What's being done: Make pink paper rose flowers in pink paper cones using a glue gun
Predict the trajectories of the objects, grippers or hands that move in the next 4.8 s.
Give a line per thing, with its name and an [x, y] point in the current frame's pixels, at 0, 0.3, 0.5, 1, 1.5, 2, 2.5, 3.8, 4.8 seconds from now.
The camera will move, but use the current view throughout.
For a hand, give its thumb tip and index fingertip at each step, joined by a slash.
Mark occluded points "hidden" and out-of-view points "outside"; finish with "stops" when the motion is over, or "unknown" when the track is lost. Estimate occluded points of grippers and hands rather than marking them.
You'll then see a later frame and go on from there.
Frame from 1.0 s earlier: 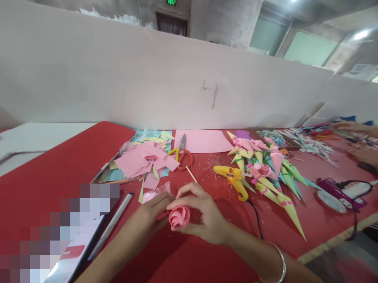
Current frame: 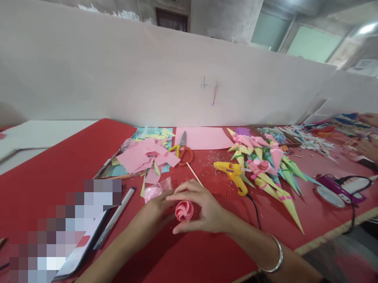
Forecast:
pink paper rose cone: [184, 211] [182, 216] [182, 208] [180, 191] [177, 192] [178, 189] [176, 185] [223, 196] [192, 200]
left hand: [177, 211]/[184, 209] [176, 210]/[185, 211] [180, 212]/[185, 210] [179, 204]/[178, 209] [179, 204]/[181, 208] [180, 205]/[179, 212] [177, 201]/[172, 212] [194, 213]/[190, 227] unknown
right hand: [168, 239]/[163, 207] [168, 240]/[162, 211] [170, 231]/[165, 201] [181, 201]/[177, 201] [185, 197]/[180, 200] [188, 192]/[187, 199] [194, 186]/[197, 197] [219, 205]/[223, 183] [195, 214]/[190, 182]

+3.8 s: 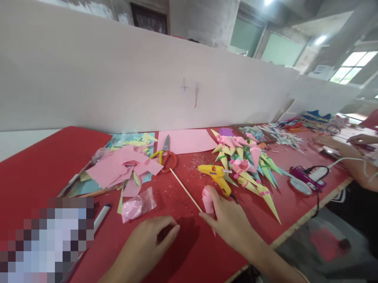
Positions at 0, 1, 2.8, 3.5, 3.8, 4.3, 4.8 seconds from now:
pink paper rose cone: [208, 202] [175, 213] [149, 196] [146, 194] [147, 196] stops
yellow glue gun: [216, 175] [216, 175] [215, 174] [201, 196] [199, 198] [197, 199] [196, 196]
right hand: [205, 212]/[207, 188] [178, 227]/[172, 193] [217, 181]/[216, 179] [196, 201]/[198, 199] [198, 205]/[197, 205] [203, 204]/[202, 208] [207, 201]/[204, 204]

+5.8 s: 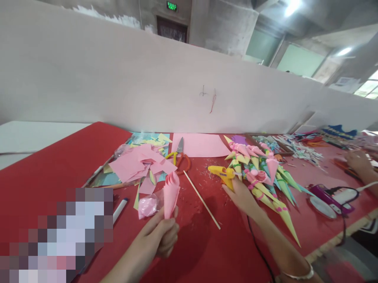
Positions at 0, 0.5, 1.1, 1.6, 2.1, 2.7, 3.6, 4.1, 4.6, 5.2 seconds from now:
pink paper rose cone: [171, 196] [173, 196] [183, 207] [182, 210] [182, 212] [185, 214] [184, 212] [182, 208] [190, 216] [190, 212]
left hand: [180, 217]/[167, 232] [174, 222]/[166, 233] [186, 239]/[183, 246] [188, 240]/[180, 253] [192, 243]/[188, 256] [191, 240]/[195, 251] [191, 239]/[197, 242] unknown
right hand: [225, 181]/[224, 179] [226, 197]/[222, 196] [183, 226]/[182, 182] [182, 226]/[184, 185] [188, 211]/[188, 185] [186, 221]/[183, 194] [186, 211]/[181, 193] [182, 226]/[179, 196] [182, 235]/[176, 221] [180, 229]/[176, 207]

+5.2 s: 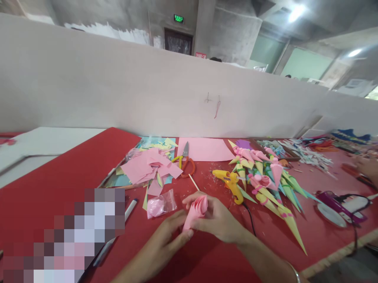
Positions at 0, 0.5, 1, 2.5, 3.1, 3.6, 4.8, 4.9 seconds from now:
pink paper rose cone: [196, 212] [187, 227] [188, 222] [185, 205] [186, 205] [186, 205] [196, 203] [196, 202]
left hand: [196, 228]/[204, 219] [187, 224]/[193, 219] [192, 237]/[196, 231] [182, 215]/[183, 219] [182, 216]/[181, 220] [182, 216]/[183, 215] [90, 222]/[106, 214] [80, 223]/[101, 214]
right hand: [187, 227]/[183, 207] [177, 248]/[171, 224] [175, 250]/[176, 225] [187, 213]/[188, 206] [189, 208]/[191, 208] [195, 204]/[191, 206] [194, 205]/[194, 189] [194, 205]/[194, 189]

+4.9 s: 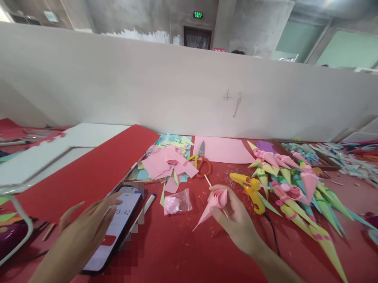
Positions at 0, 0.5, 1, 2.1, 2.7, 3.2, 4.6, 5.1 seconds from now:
pink paper rose cone: [213, 205] [207, 217] [206, 223] [206, 218] [210, 211] [214, 210] [208, 207] [208, 207]
clear plastic bag of pink clay: [176, 203] [176, 203] [176, 203] [176, 203] [176, 203] [185, 206] [194, 229] [193, 228]
left hand: [109, 210]/[125, 203] [198, 239]/[204, 220] [203, 237]/[206, 240] [204, 238]/[196, 251] [198, 236]/[197, 237] [185, 209]/[186, 194] [196, 236]/[201, 208] [192, 215]/[195, 222]
right hand: [211, 208]/[211, 191] [199, 227]/[197, 217] [197, 235]/[192, 214] [193, 238]/[196, 230] [201, 224]/[198, 219] [210, 212]/[209, 203] [200, 227]/[180, 228] [198, 225]/[189, 224]

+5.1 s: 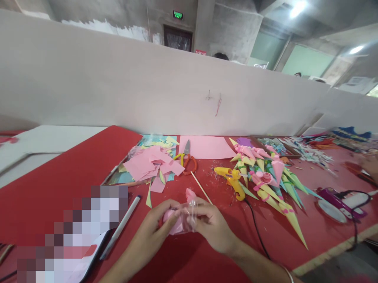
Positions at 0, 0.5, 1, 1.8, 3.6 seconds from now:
clear plastic bag of pink clay: [180, 220] [183, 226] [181, 231] [188, 215] [165, 216]
left hand: [179, 210]/[182, 217] [178, 208]/[179, 218] [175, 214]/[180, 215] [176, 209]/[180, 212] [157, 206]/[164, 200]
right hand: [185, 219]/[177, 219] [182, 228]/[175, 228] [171, 242]/[181, 243] [190, 206]/[189, 210] [204, 206]/[202, 205]

